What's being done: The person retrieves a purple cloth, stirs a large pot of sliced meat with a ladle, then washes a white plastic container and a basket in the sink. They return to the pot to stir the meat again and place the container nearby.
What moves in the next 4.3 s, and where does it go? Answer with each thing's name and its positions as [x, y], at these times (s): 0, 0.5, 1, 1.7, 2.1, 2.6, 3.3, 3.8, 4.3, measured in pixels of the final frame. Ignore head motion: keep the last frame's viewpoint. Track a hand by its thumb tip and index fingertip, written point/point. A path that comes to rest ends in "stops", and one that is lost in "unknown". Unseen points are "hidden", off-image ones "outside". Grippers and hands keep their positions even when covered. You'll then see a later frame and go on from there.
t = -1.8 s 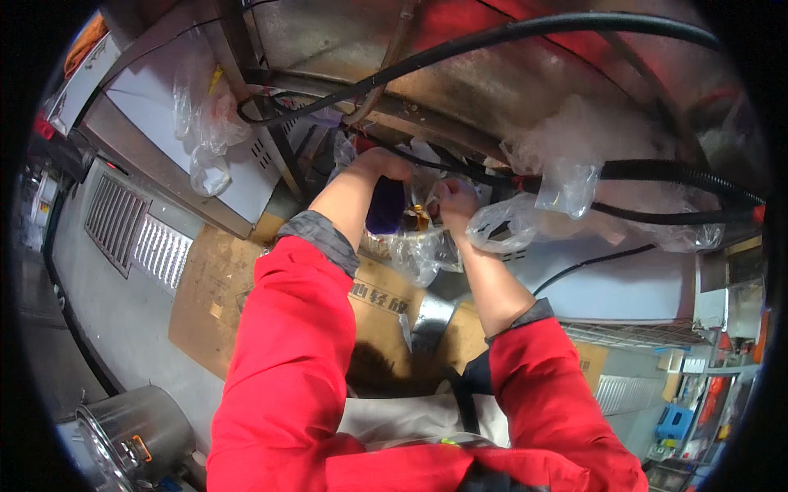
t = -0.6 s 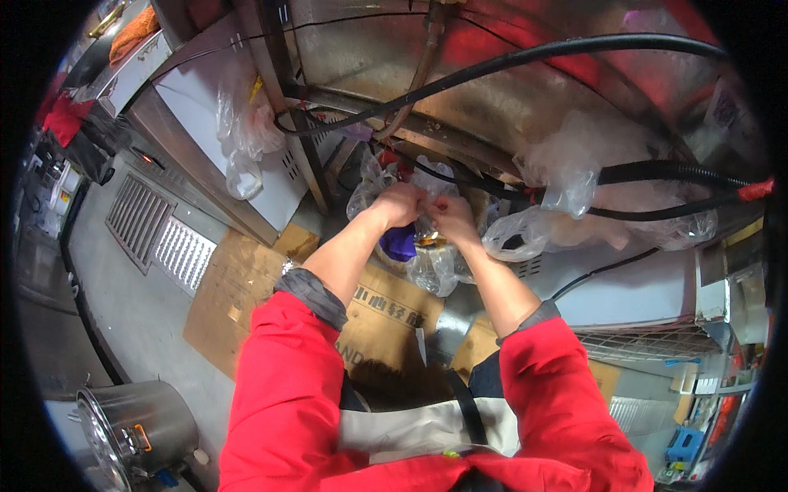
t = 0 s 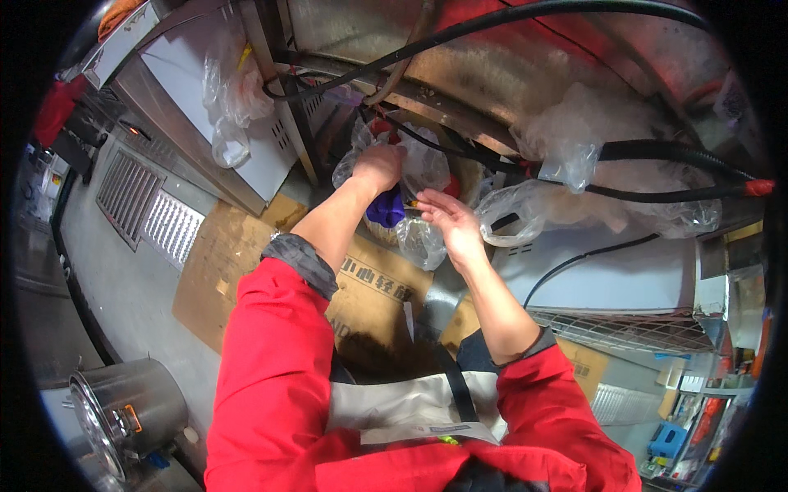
purple cloth: [385, 207] [382, 200] [384, 200] [337, 271] [93, 358] hidden hidden hidden hidden
clear plastic bag: [420, 165] [418, 163] [418, 165] [363, 155] [363, 155] hidden hidden hidden hidden
left hand: [396, 160]/[396, 159] [388, 157]/[392, 152] [390, 161]/[395, 157] [347, 225]/[348, 216] [63, 341]/[96, 305] unknown
right hand: [433, 210]/[425, 191] [433, 223]/[426, 197] [431, 227]/[419, 209] [405, 236]/[405, 213] [140, 321]/[128, 274] unknown

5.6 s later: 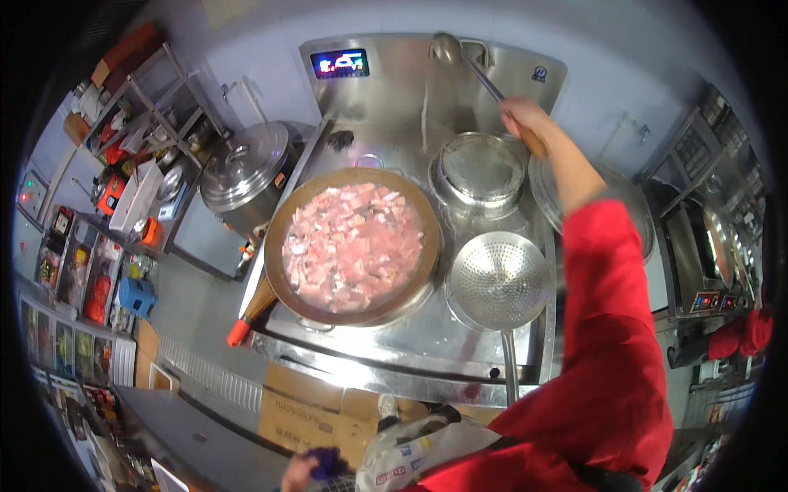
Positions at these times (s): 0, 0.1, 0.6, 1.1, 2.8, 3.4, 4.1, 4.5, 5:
purple cloth: [326, 462] [324, 444] [336, 429] [274, 339] [253, 335] [253, 335] [253, 335] [253, 335] hidden
steel ladle with wooden handle: [490, 89] [472, 85] [425, 218] [385, 282] [337, 283] [298, 281] stops
steel bowl: hidden hidden hidden hidden [135, 232] [135, 232] [142, 233] [141, 229] [136, 209]
handful of raw meat slices: hidden hidden hidden hidden hidden hidden hidden [107, 154] [136, 139]
left hand: [320, 463]/[326, 447] [322, 446]/[325, 427] [326, 429]/[329, 411] [278, 346]/[272, 333] [255, 357]/[260, 349] [136, 286]/[134, 282] [122, 283]/[125, 281] [108, 195]/[114, 188] [137, 140]/[140, 141]
right hand: [497, 104]/[504, 117] [475, 94]/[480, 103] [469, 248]/[465, 228] [413, 299]/[409, 305] [349, 299]/[339, 271] [193, 204]/[191, 204] [157, 233]/[164, 235] [153, 238]/[154, 242] [138, 223]/[139, 225]

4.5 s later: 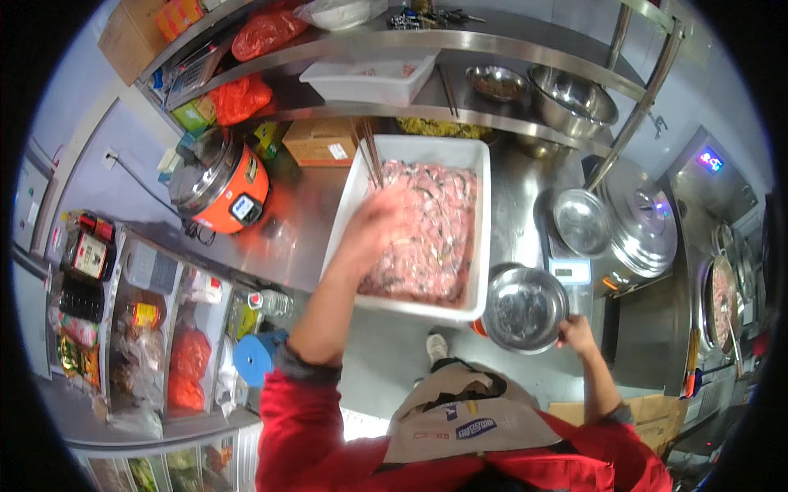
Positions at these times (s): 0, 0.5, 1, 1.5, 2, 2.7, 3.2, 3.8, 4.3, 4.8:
steel bowl: [524, 310] [562, 275] [420, 227] [289, 252] [296, 247] [307, 241] stops
white plastic container: [368, 77] [367, 83] [278, 168] [176, 217] [234, 192] [259, 184] [271, 172] [261, 161] [236, 177] [607, 311]
handful of raw meat slices: [389, 71] [393, 74] [258, 206] [178, 249] [237, 222] [273, 219] [294, 235] [309, 246] stops
left hand: [398, 214]/[403, 191] [372, 78]/[369, 83] [228, 202]/[237, 192] [157, 263]/[157, 252] [212, 226]/[213, 219] [232, 221]/[234, 206] [241, 214]/[237, 212] [232, 205]/[230, 204] [219, 230]/[219, 211] [522, 352]/[533, 333]
right hand: [561, 323]/[558, 331] [597, 313]/[594, 315] [481, 257]/[479, 261] [306, 273]/[306, 275] [230, 253]/[231, 249] [276, 186]/[277, 175] [294, 234]/[293, 225] [302, 227]/[301, 222] [297, 219]/[290, 202] [607, 435]/[609, 422]

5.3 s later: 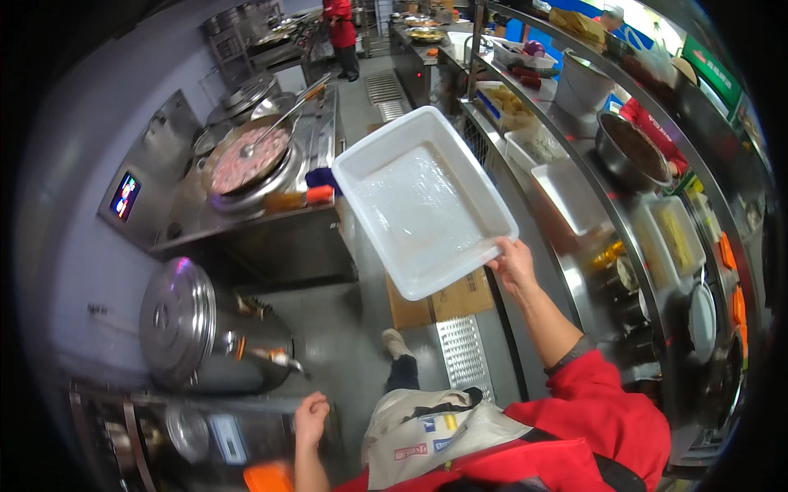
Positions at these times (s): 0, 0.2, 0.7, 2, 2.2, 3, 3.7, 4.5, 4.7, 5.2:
white plastic container: [425, 200] [445, 164] [425, 91] [509, 50] [501, 73] [493, 94] stops
white perforated basket nested in a tub: [468, 47] [468, 47] [468, 47] [482, 47] stops
orange cloth: [432, 53] [432, 53] [432, 53] [432, 53] [432, 53] [447, 54] [489, 74] [494, 71] [498, 73] [477, 75]
left hand: [325, 406]/[323, 396] [322, 324]/[321, 317] [377, 118]/[381, 116] [468, 54]/[474, 50] [471, 55]/[477, 53] [445, 52]/[448, 51] [459, 74]/[456, 76] [493, 71]/[494, 79] [497, 80]/[498, 85] [497, 70]/[497, 72]
right hand: [498, 240]/[493, 237] [504, 193]/[500, 190] [463, 103]/[461, 103] [505, 63]/[509, 66] [505, 86]/[507, 90] [504, 94]/[508, 98] [499, 75]/[495, 80] [494, 72]/[497, 75] [492, 70]/[498, 71] [485, 75]/[486, 79]

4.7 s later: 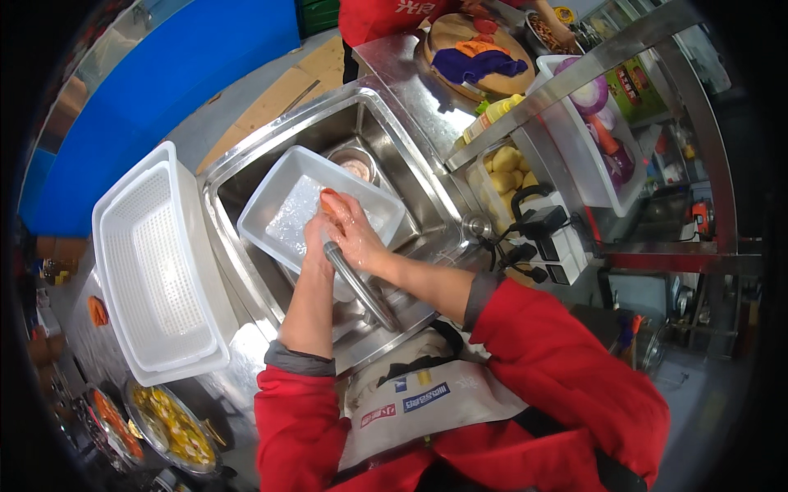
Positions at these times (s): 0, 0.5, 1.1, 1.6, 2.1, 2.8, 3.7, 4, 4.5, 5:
orange cloth: [330, 202] [320, 266] [341, 249] [362, 232] [400, 163] [410, 119] [322, 226] [312, 234] [312, 230] [312, 227]
yellow detergent bottle: [492, 119] [492, 119] [479, 116] [467, 113] [440, 103] [451, 90] [437, 105] stops
left hand: [323, 206]/[334, 202] [331, 204]/[323, 204] [521, 106]/[515, 102] [461, 83]/[464, 84] [429, 87]/[435, 87] [437, 85]/[444, 89] [300, 234]/[306, 227] [300, 217]/[310, 215] [314, 227]/[324, 222] [308, 210]/[316, 205]
right hand: [332, 222]/[328, 202] [308, 244]/[309, 239] [357, 242]/[355, 224] [357, 205]/[357, 203] [413, 151]/[411, 142] [434, 111]/[433, 95] [314, 200]/[305, 200] [304, 234]/[300, 230] [310, 226]/[313, 225] [310, 249]/[299, 229]

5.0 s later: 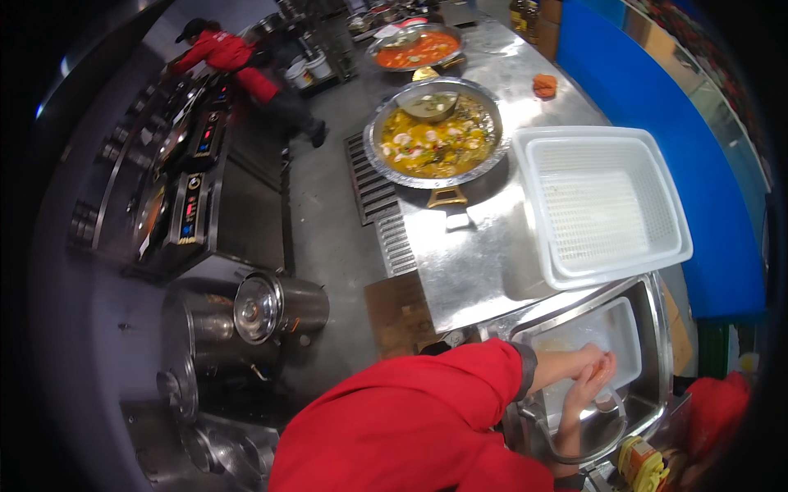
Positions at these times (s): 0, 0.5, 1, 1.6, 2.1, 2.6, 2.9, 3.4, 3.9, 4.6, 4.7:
orange cloth: [600, 365] hidden hidden [616, 393] [611, 387] [596, 371] [596, 378] [595, 390] [602, 371] [576, 371] [572, 373]
left hand: [604, 356]/[606, 364] [622, 368]/[620, 378] [604, 376]/[597, 387] [621, 384]/[622, 390] [619, 379]/[618, 384] [611, 363]/[611, 368] [608, 380]/[608, 387] [610, 384]/[613, 386] [613, 361]/[611, 368] [541, 336]/[541, 323] [540, 335]/[541, 323]
right hand: [593, 368]/[605, 357] [615, 382]/[620, 374] [602, 389]/[594, 392] [612, 388]/[623, 384] [615, 386]/[620, 379] [615, 368]/[617, 361] [606, 379]/[610, 380] [597, 387]/[610, 382] [610, 370]/[615, 366] [574, 373]/[578, 370] [569, 372]/[572, 369]

